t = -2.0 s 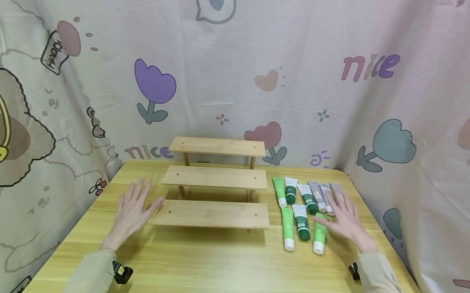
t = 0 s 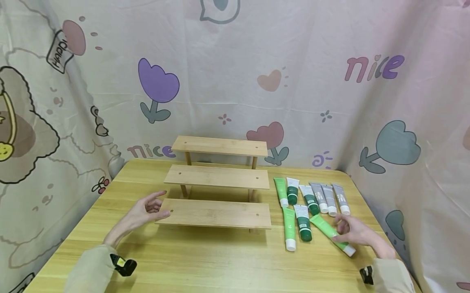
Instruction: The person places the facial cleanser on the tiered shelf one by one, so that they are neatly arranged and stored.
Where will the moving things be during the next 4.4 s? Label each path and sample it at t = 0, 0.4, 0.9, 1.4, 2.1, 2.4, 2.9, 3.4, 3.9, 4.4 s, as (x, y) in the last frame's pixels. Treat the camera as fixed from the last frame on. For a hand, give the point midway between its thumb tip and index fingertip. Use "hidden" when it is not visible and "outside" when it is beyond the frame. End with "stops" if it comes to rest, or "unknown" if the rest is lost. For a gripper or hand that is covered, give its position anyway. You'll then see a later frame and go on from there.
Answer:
light green tube with white cap: (331, 234) (332, 234) (332, 234) (331, 226) (321, 210) (315, 199) (303, 182) (292, 161) (275, 146) (258, 136)
right hand: (331, 235) (331, 237) (332, 238) (332, 230) (320, 215) (313, 205) (301, 187) (290, 168) (273, 152) (255, 140)

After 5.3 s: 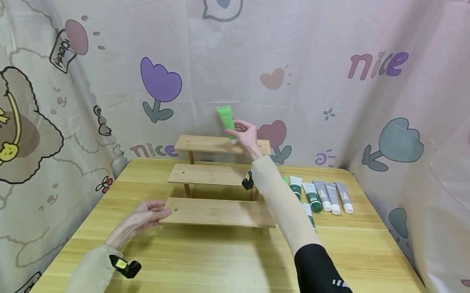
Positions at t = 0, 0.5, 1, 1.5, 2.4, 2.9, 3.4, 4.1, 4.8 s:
light green tube with white cap: (228, 123) (215, 124) (211, 123) (207, 123) stops
right hand: (223, 126) (208, 127) (205, 127) (201, 128) (199, 128) (208, 132) (234, 147) (286, 193) (304, 216)

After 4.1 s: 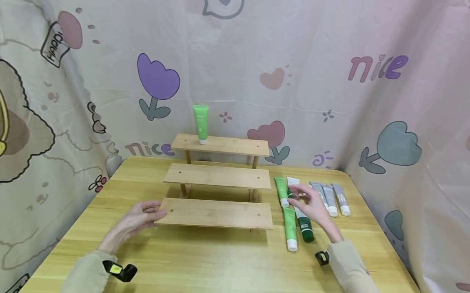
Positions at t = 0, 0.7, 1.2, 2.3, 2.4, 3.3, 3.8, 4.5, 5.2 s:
white and dark green tube: (305, 225) (305, 225) (305, 223) (305, 222) (305, 222) (307, 221) (305, 212) (302, 197) (288, 177)
right hand: (284, 195) (302, 218) (300, 220) (305, 224) (306, 224) (309, 226) (310, 221) (306, 206) (290, 185)

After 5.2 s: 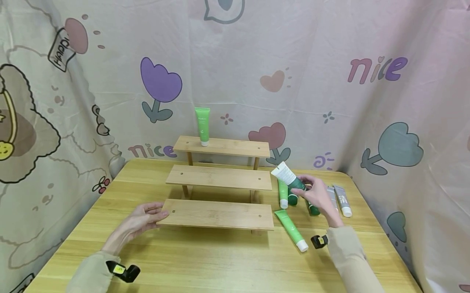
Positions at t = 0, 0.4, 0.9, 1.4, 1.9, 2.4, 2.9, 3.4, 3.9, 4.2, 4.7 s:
white and dark green tube: (289, 178) (281, 164) (273, 154) (266, 145) (259, 136) (250, 132) (242, 130) (236, 128) (231, 129) stops
right hand: (291, 186) (282, 172) (274, 161) (267, 151) (258, 142) (248, 136) (239, 134) (232, 132) (225, 131) stops

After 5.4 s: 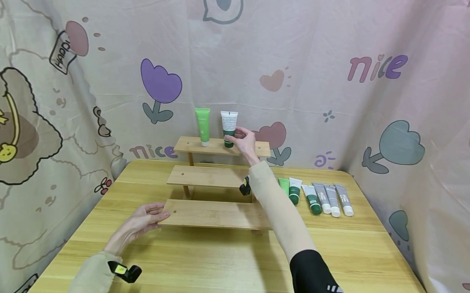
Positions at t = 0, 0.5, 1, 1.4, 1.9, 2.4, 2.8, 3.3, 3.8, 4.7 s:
right hand: (223, 132) (229, 134) (254, 156) (279, 191) (296, 222) (293, 228) (292, 230) (297, 233) stops

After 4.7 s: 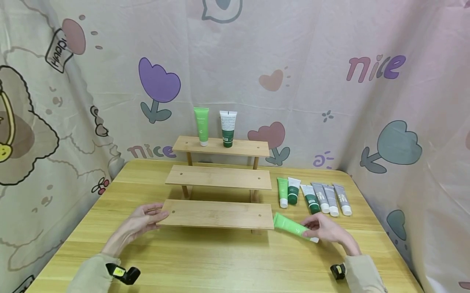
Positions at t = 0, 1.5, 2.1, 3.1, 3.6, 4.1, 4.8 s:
light green tube with white cap: (295, 229) (291, 191) (286, 176) (279, 146) (274, 137) (268, 131) (262, 128)
right hand: (297, 234) (294, 198) (285, 184) (277, 153) (270, 143) (263, 137) (256, 134)

